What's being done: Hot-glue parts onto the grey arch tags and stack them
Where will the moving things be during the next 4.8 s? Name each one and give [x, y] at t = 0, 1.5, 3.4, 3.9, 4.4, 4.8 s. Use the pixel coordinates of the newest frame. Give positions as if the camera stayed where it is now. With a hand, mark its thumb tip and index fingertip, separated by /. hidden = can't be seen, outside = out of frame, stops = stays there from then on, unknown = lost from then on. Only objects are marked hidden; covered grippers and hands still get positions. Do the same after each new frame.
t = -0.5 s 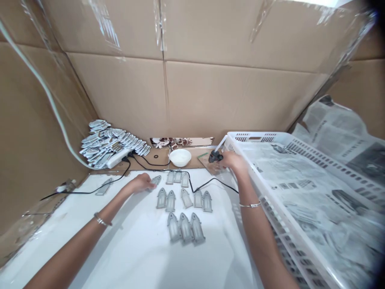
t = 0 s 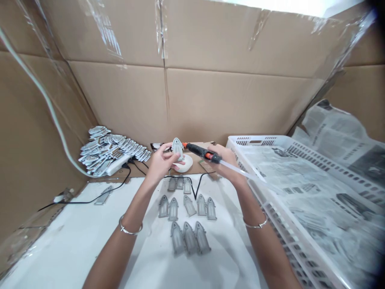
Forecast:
black hot glue gun: [202, 153] [217, 157] [218, 163] [219, 167] [220, 164] [219, 163]
grey arch tag: [177, 149] [178, 162] [108, 131] hidden hidden hidden
grey arch tag: [103, 195] [103, 195] [103, 195] [105, 193] [107, 191] [133, 209]
left hand: [184, 153]/[177, 147] [182, 156]/[176, 162] [114, 129]/[107, 131] [119, 191]/[111, 197] [109, 193]/[97, 202] [133, 212]/[123, 215]
right hand: [205, 156]/[207, 159] [220, 160]/[223, 162] [222, 170]/[227, 173] [222, 176]/[227, 177] [224, 172]/[228, 174] [224, 172]/[227, 175]

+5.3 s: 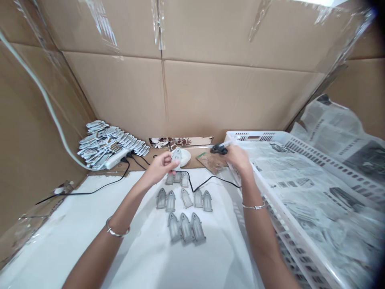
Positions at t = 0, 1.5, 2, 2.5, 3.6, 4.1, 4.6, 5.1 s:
black hot glue gun: [218, 149] [219, 161] [203, 147] [199, 150] [219, 157] [218, 158] [219, 156] [220, 160]
grey arch tag: [176, 157] [176, 148] [173, 151] [175, 152] [112, 127] hidden hidden hidden
left hand: [182, 164]/[176, 164] [179, 153]/[174, 153] [178, 149]/[174, 153] [181, 150]/[176, 154] [114, 128]/[110, 128] [144, 170]/[141, 176] [150, 171]/[144, 177] [162, 197]/[154, 198]
right hand: [220, 155]/[223, 155] [224, 169]/[227, 170] [204, 150]/[209, 155] [204, 154]/[205, 157] [221, 163]/[226, 166] [220, 164]/[224, 165] [221, 164]/[224, 164] [225, 168]/[226, 168]

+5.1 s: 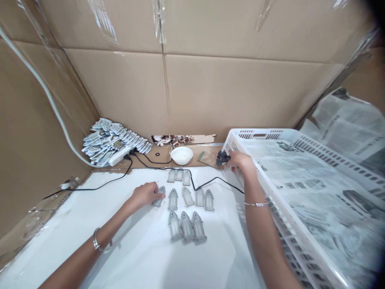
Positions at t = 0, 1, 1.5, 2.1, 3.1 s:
black hot glue gun: [223, 158] [196, 148] [196, 150] [218, 157] [199, 148]
grey arch tag: [159, 196] [170, 139] [174, 140] [175, 141] [174, 148]
left hand: [163, 195]/[155, 195] [174, 143]/[171, 138] [178, 145]/[176, 139] [176, 145]/[171, 145] [177, 144]/[175, 147]
right hand: [228, 167]/[230, 167] [199, 151]/[196, 151] [198, 149]/[199, 153] [223, 163]/[225, 162] [200, 151]/[200, 153]

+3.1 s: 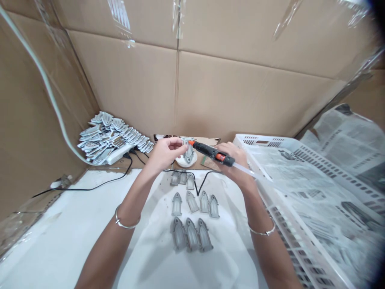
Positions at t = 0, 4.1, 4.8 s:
left hand: [191, 147]/[188, 150] [101, 121]/[98, 120] unknown

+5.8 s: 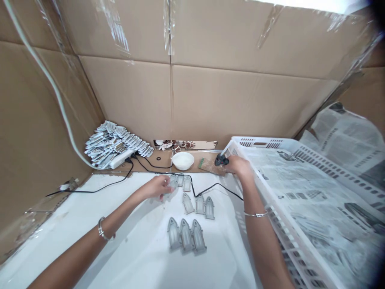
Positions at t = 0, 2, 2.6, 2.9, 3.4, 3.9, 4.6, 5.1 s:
black hot glue gun: [221, 161] hidden [203, 153] [203, 153] [209, 148] [226, 161] [220, 161] [220, 161]
grey arch tag: [171, 185] [185, 148] [183, 153] [184, 154] [184, 152] [167, 153] [104, 119] hidden
left hand: [176, 189]/[168, 187] [185, 151]/[179, 151] [182, 148]/[178, 153] [183, 149]/[180, 154] [183, 149]/[180, 154] [165, 152]/[162, 153] [110, 118]/[104, 118] [137, 141]/[139, 139]

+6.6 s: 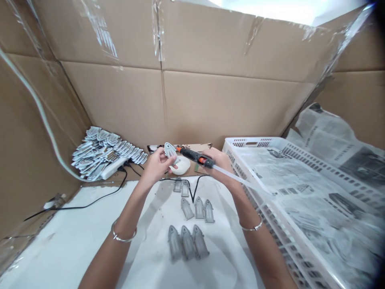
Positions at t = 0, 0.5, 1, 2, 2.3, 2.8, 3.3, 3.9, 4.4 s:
black hot glue gun: [196, 157] [195, 160] [196, 160] [205, 153] [198, 161] [197, 161] [217, 165] [216, 167] [214, 168]
grey arch tag: [171, 153] [173, 153] [173, 153] [176, 158] [177, 160] [177, 161] [173, 161] [94, 124] hidden
left hand: [179, 156]/[173, 153] [181, 160]/[176, 155] [181, 160]/[176, 156] [178, 157]/[173, 162] [178, 158]/[177, 160] [178, 158]/[178, 161] [174, 160]/[172, 160] [99, 122]/[92, 124] [105, 122]/[97, 125]
right hand: [204, 162]/[199, 162] [198, 161]/[200, 165] [200, 158]/[201, 162] [205, 157]/[208, 161] [201, 164]/[200, 165] [200, 161]/[202, 166] [221, 171]/[224, 169] [218, 172]/[220, 172] [219, 175]/[219, 175]

